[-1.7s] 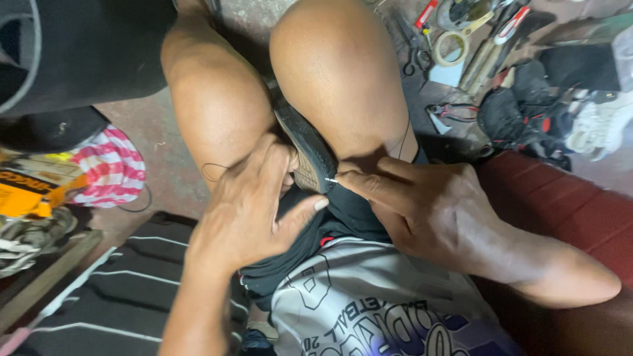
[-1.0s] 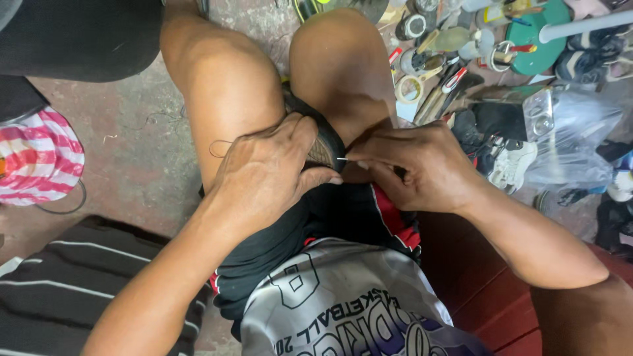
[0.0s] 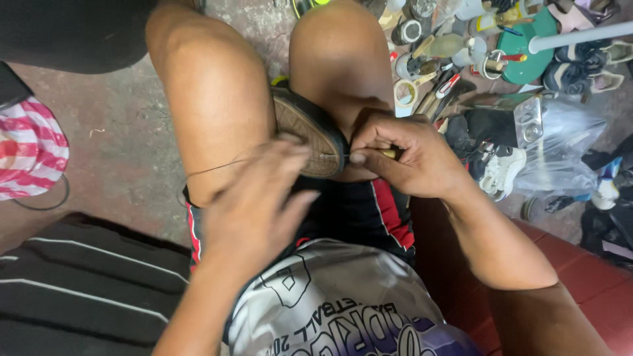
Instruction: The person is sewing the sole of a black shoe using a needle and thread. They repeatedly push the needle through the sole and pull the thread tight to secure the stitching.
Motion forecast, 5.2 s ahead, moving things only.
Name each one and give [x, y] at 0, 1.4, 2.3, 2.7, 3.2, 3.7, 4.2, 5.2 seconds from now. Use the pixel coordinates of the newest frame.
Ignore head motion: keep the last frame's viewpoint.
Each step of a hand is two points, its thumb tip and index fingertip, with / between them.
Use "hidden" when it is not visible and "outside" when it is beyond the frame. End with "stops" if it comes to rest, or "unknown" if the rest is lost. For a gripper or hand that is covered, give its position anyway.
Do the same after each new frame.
sewing awl with brass handle: [368, 153] [356, 155] hidden hidden hidden hidden [354, 181] [354, 162]
black thread: [218, 167] [304, 153] [358, 159] [349, 167] [333, 172] [354, 139] [339, 189] [298, 157]
left hand: [287, 189]/[276, 159] [313, 160]/[308, 139] [364, 181]/[355, 151] [345, 158]/[343, 150] [353, 187]/[356, 117] [361, 197]/[327, 105] [347, 187]/[328, 111] [289, 175]/[291, 179]
right hand: [357, 155]/[362, 153] [348, 164]/[374, 160] [381, 169]/[423, 170] [363, 194]/[384, 182] [400, 198]/[408, 193] [483, 102]/[482, 90] [374, 171]/[357, 150] [327, 176]/[335, 137]

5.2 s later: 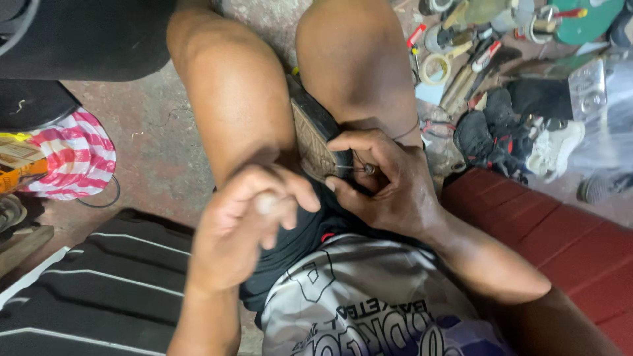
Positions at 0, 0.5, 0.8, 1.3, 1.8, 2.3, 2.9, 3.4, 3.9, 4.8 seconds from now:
sewing awl with brass handle: [360, 168] [358, 166] [361, 165] [373, 163] [384, 161] hidden hidden [199, 297] [202, 287] [337, 204]
black thread: [297, 170] [254, 171] [268, 162] [414, 131] [333, 136] [243, 142] stops
left hand: [288, 190]/[291, 193] [201, 192]/[177, 224] [246, 178]/[220, 157] [318, 171]/[293, 200] [307, 183]/[295, 175] [340, 180]/[302, 183] [76, 215]/[48, 213] [67, 268]/[44, 265] [83, 273]/[55, 268] [314, 224]/[256, 187]
right hand: [333, 182]/[338, 143] [332, 180]/[339, 143] [337, 192]/[348, 129] [329, 215]/[337, 134] [367, 172]/[376, 162] [367, 144]/[377, 169] [443, 193]/[422, 176] [181, 296]/[165, 311] [187, 299]/[176, 311] [353, 225]/[336, 214]

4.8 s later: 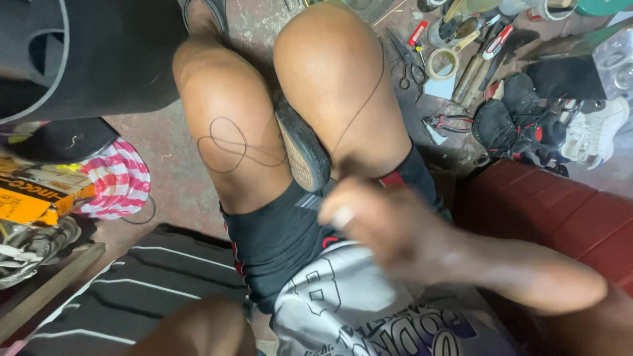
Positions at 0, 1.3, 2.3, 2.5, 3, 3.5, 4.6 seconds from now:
black shoe with brown sole: [303, 146] [309, 147] [313, 154] [309, 156] [306, 168] stops
sewing awl with brass handle: [321, 205] [339, 171] [346, 166] [357, 165] [380, 161] [346, 179] [357, 180]
black thread: [232, 146] [232, 146] [232, 146] [232, 146] [242, 160] [270, 165] [325, 185]
left hand: [279, 220]/[220, 189] [338, 190]/[300, 176] [339, 192]/[303, 172] [336, 197]/[293, 168] [273, 209]/[272, 208] [304, 186]/[305, 180] [324, 190]/[312, 188]
right hand: [338, 224]/[322, 214] [371, 189]/[347, 165] [352, 171]/[352, 167] [359, 167]/[358, 161] [372, 166]/[375, 163] [365, 180]/[356, 178] [349, 190]/[386, 176]

